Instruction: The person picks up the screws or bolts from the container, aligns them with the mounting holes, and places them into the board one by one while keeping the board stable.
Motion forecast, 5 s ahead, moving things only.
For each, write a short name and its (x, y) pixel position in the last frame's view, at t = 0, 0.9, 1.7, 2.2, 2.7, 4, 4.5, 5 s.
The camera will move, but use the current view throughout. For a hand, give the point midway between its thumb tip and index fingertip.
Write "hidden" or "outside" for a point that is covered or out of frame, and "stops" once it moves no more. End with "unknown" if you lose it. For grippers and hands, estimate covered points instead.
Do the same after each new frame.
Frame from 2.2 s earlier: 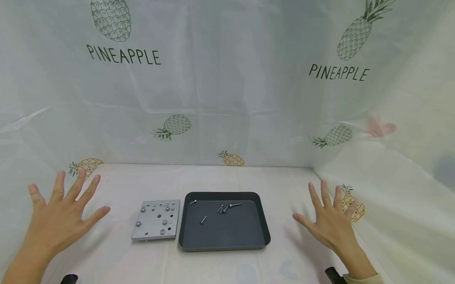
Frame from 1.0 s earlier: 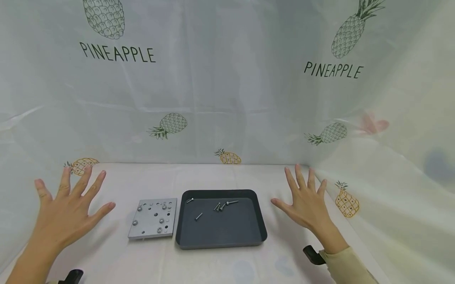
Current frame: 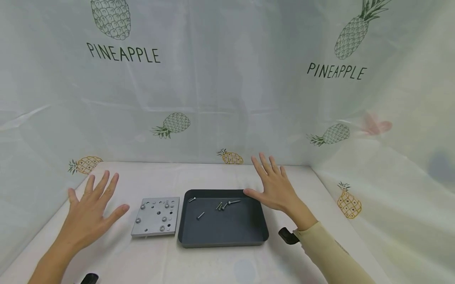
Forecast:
left hand: (119, 193) (119, 204) (130, 212) (135, 217) (138, 222) stops
right hand: (250, 175) (228, 171) (209, 182) (201, 194) (197, 202) (198, 224) (198, 224) (198, 220)

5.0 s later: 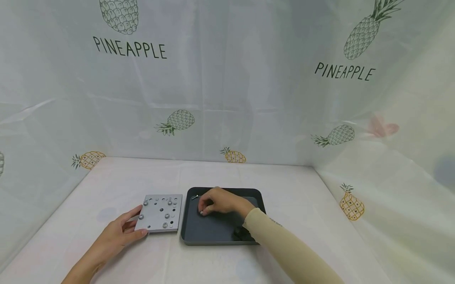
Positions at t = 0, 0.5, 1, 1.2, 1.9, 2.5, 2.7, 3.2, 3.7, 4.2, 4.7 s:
small silver screw: (201, 212) (197, 206) (190, 200) (184, 198) (166, 195) (152, 194) (150, 195) (148, 196) (149, 198) stops
right hand: (201, 217) (197, 210) (189, 201) (183, 201) (165, 197) (150, 196) (148, 197) (146, 198) (147, 199) (151, 196) (195, 191)

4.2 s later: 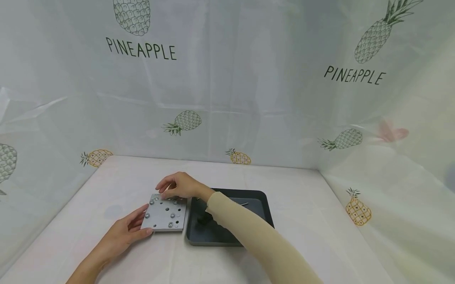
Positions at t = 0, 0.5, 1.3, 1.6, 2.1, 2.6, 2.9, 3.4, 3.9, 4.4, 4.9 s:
silver screw: hidden (229, 206) (229, 206) (229, 206) (230, 207) (231, 208) (229, 208) (226, 202) (222, 199) (219, 196) (209, 192)
right hand: (158, 195) (201, 191) (233, 206) (233, 210) (232, 212) (233, 214) (231, 213) (227, 207) (223, 202) (219, 198) (210, 194)

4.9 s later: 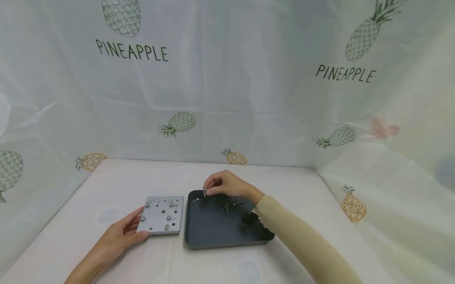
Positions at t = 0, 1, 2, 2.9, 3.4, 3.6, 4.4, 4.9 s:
silver screw: (204, 192) (177, 188) (165, 195) (164, 199) stops
right hand: (205, 195) (176, 191) (163, 198) (162, 202) (168, 199) (180, 194) (229, 202) (234, 206)

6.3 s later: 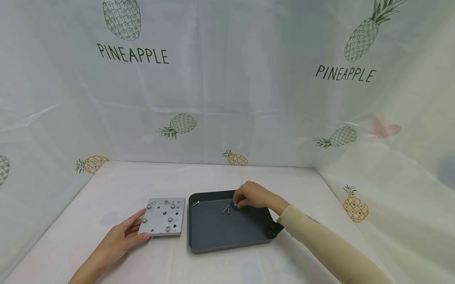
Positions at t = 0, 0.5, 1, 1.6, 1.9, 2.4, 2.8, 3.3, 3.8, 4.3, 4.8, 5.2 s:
long silver bolt: (235, 204) (230, 201) (224, 199) (209, 193) (203, 191) (190, 191) (182, 192) (178, 195) (178, 196) (178, 196) (178, 199) (178, 201)
right hand: (237, 209) (231, 205) (224, 201) (210, 195) (204, 192) (191, 191) (182, 194) (177, 197) (177, 198) (176, 199) stops

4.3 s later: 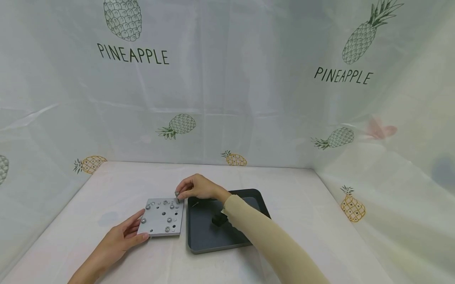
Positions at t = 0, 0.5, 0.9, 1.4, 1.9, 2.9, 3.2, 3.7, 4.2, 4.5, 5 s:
short silver screw: (228, 210) (228, 210) (228, 210) (228, 210) (228, 210) (228, 210) (228, 211) (228, 212) (226, 210) (223, 207) (219, 203)
right hand: (176, 199) (176, 202) (178, 201) (202, 197) (224, 201) (228, 216) (228, 217) (228, 217) (227, 216) (224, 210) (220, 206)

